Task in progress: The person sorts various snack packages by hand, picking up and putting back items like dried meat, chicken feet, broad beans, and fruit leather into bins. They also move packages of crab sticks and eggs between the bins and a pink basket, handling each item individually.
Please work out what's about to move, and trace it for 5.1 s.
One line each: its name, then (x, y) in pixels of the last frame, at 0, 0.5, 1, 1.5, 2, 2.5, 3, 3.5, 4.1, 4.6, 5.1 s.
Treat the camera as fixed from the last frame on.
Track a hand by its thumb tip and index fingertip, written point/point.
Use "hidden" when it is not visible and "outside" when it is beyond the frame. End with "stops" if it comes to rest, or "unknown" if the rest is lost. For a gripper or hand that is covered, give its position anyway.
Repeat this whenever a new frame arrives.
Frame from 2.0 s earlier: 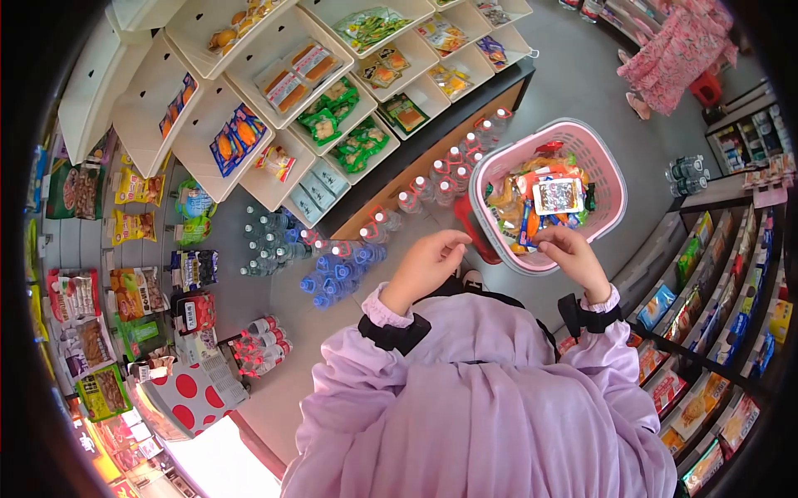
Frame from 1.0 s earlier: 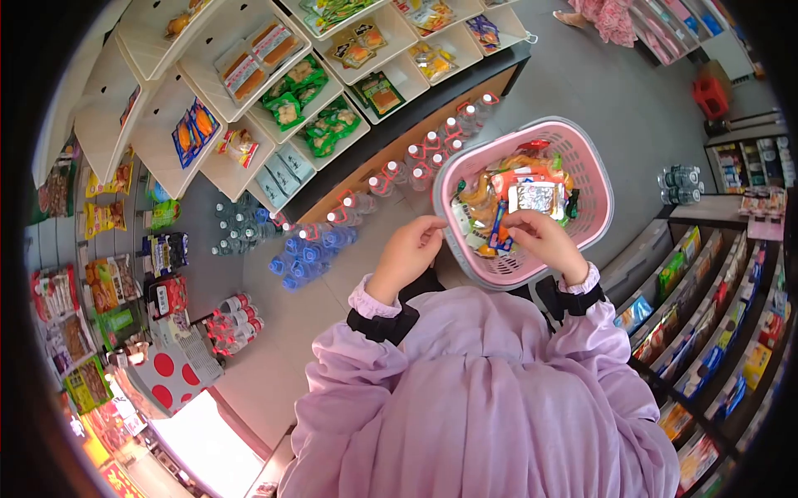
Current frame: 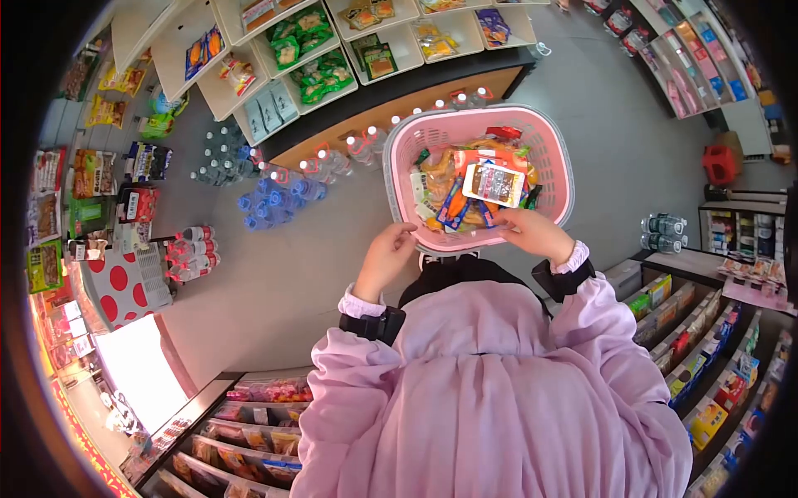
pink plastic basket: (479, 181) (479, 181) (479, 181) (473, 185) (464, 182) (388, 213) (352, 228) (341, 225) (323, 215) stops
white-edged pack of brown dried meat: (494, 184) (494, 184) (494, 184) (494, 184) (494, 184) (494, 184) (494, 184) (494, 184) (494, 184) (346, 231) (331, 236)
left hand: (411, 242)/(413, 231) (443, 218)/(444, 210) (439, 202)/(427, 193) (412, 218)/(397, 217) (415, 226)/(401, 225) (312, 263)/(301, 262) (274, 284)/(268, 281) (288, 293)/(281, 289) (296, 272)/(282, 266) (359, 231)/(357, 228) (339, 249)/(332, 243)
right hand: (504, 235)/(500, 226) (518, 189)/(518, 173) (563, 113)/(560, 107) unknown

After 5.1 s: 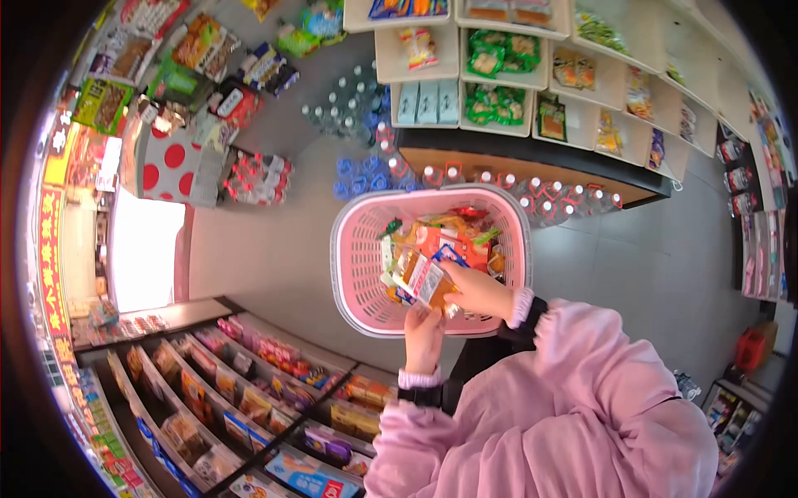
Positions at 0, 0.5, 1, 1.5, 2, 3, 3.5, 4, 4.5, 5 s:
white-edged pack of brown dried meat: (426, 283) (471, 314) (631, 207) (655, 140) outside (528, 6) stops
left hand: (436, 311)/(432, 299) (457, 363)/(446, 334) (632, 252)/(621, 217) (665, 176)/(647, 137) (535, 13)/outside (544, 27)/(536, 11) (519, 277)/(512, 272) (463, 282)/(458, 278) (464, 287)/(459, 282) (456, 295)/(438, 296)
right hand: (449, 295)/(442, 267) (513, 357)/(508, 339) (666, 241)/(657, 221) (697, 175)/(686, 156) (595, 17)/(583, 7) (576, 53)/(561, 35) (609, 167)/(597, 162) (538, 238)/(524, 236) (436, 240)/(433, 240) (447, 267)/(447, 266)

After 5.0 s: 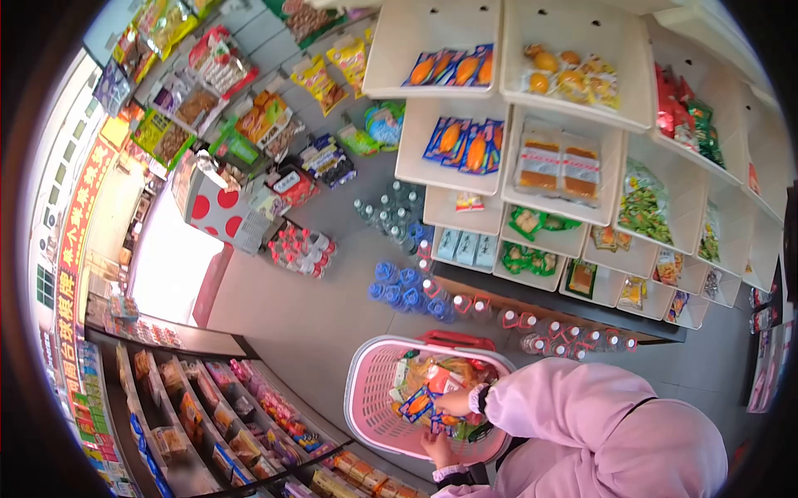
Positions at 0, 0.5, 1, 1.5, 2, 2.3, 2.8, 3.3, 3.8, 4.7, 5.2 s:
blue crab stick packet: (443, 415) (592, 365) (676, 310) (610, 181) (458, 43) (464, 63) (469, 72) stops
clear and green chicken foot pack: hidden hidden hidden hidden hidden hidden hidden (453, 387) (460, 385) (682, 239) hidden
left hand: (445, 432)/(431, 427) (583, 393)/(585, 382) (670, 336)/(668, 326) (616, 238)/(599, 214) (439, 61)/(440, 57) (450, 65)/(444, 63) (471, 302)/(466, 288) (457, 413)/(455, 409) (468, 382)/(469, 388) (694, 294)/(691, 284) unknown
right hand: (442, 412)/(443, 410) (628, 327)/(615, 330) (705, 335)/(692, 335) (648, 235)/(628, 209) (488, 65)/(478, 55) (514, 100)/(499, 75) (529, 311)/(512, 307) (477, 394)/(474, 390) (478, 389)/(471, 383) (717, 283)/(711, 267) unknown

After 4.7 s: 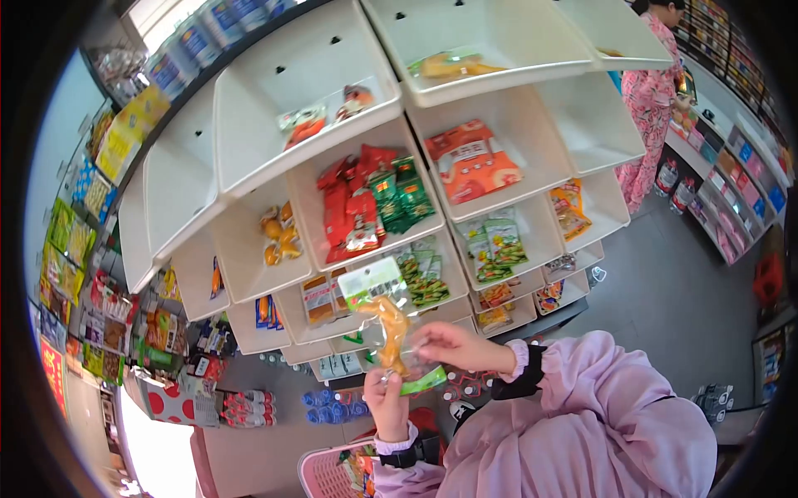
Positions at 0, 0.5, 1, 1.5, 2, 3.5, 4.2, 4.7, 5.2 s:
clear and green chicken foot pack: (390, 326) (499, 183) (498, 31) hidden hidden hidden hidden (463, 65) (463, 65)
red fruit leather bag: (386, 464) (386, 464) (386, 464) (386, 464) (386, 464) (388, 464) (378, 479) (384, 446) (481, 301)
left hand: (397, 377)/(394, 369) (516, 274)/(497, 247) (497, 21)/(494, 24) (504, 51)/(488, 51) (479, 355)/(475, 345) (403, 482)/(406, 480) outside (400, 479)/(395, 472) (476, 362)/(466, 344)
right hand: (424, 353)/(412, 344) (577, 224)/(563, 206) (524, 10)/(515, 6) (514, 46)/(497, 26) (503, 340)/(483, 327) (385, 458)/(380, 453) (375, 477)/(379, 475) (427, 444)/(422, 439) (556, 321)/(541, 309)

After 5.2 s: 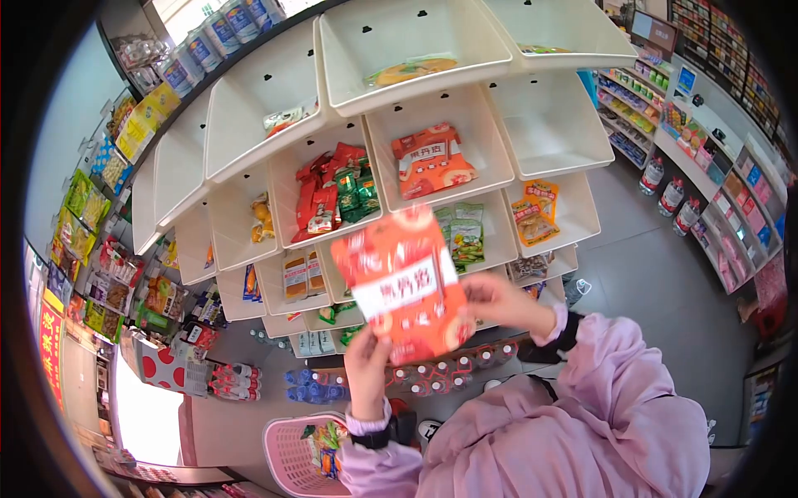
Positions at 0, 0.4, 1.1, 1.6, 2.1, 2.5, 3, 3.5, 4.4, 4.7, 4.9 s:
red fruit leather bag: (403, 285) (445, 168) (432, 166) stops
clear and green chicken foot pack: hidden hidden hidden (347, 449) (347, 449) (349, 456) (341, 454) (298, 439) (372, 79) (387, 47) (408, 69)
left hand: (386, 338)/(382, 321) (413, 169)/(415, 165) (401, 248)/(396, 229) (345, 427)/(345, 421) (341, 464)/(339, 460) (353, 471)/(352, 467) (339, 473)/(342, 470) (288, 448)/(285, 442) (366, 107)/(343, 78) (392, 43)/(389, 38) (390, 58)/(386, 57)
right hand: (462, 312)/(450, 298) (478, 143)/(471, 139) (447, 217)/(431, 192) (395, 394)/(384, 392) (338, 449)/(336, 446) (344, 446)/(347, 441) (337, 456)/(340, 454) (321, 442)/(319, 440) (443, 89)/(433, 60) (428, 41)/(424, 30) (431, 61)/(432, 52)

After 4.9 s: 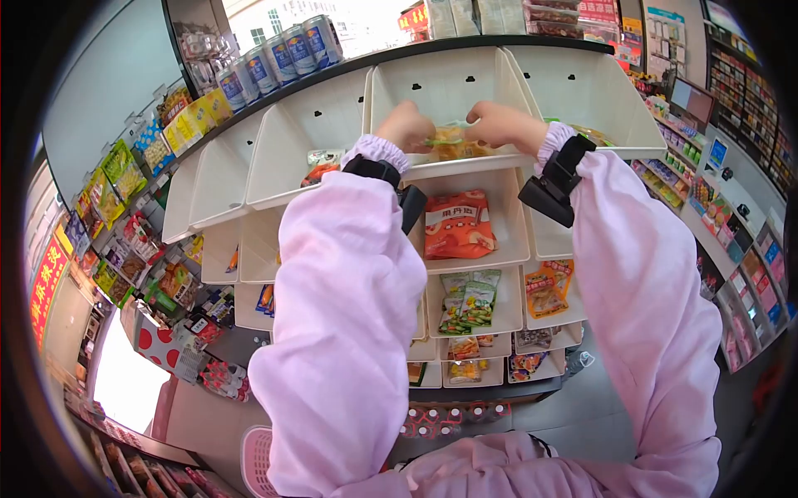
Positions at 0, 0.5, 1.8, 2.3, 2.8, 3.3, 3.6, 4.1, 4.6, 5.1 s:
white and red snack packet: (324, 451) (324, 451) (324, 451) (320, 457) (286, 462) (285, 377) (261, 266) (295, 149) (312, 170) hidden
left hand: (433, 129)/(430, 125) (387, 173)/(391, 146) (319, 468)/(323, 468) (320, 456)/(322, 456) (285, 481)/(284, 481) (285, 423)/(289, 418) (241, 333)/(248, 315) (275, 160)/(282, 153) (293, 169)/(295, 159) (286, 362)/(279, 349)
right hand: (469, 140)/(472, 127) (473, 185)/(458, 156) (318, 460)/(310, 451) (320, 461)/(315, 452) (310, 470)/(312, 470) (308, 415)/(303, 405) (275, 332)/(267, 309) (299, 151)/(305, 153) (321, 165)/(322, 156) (313, 340)/(302, 338)

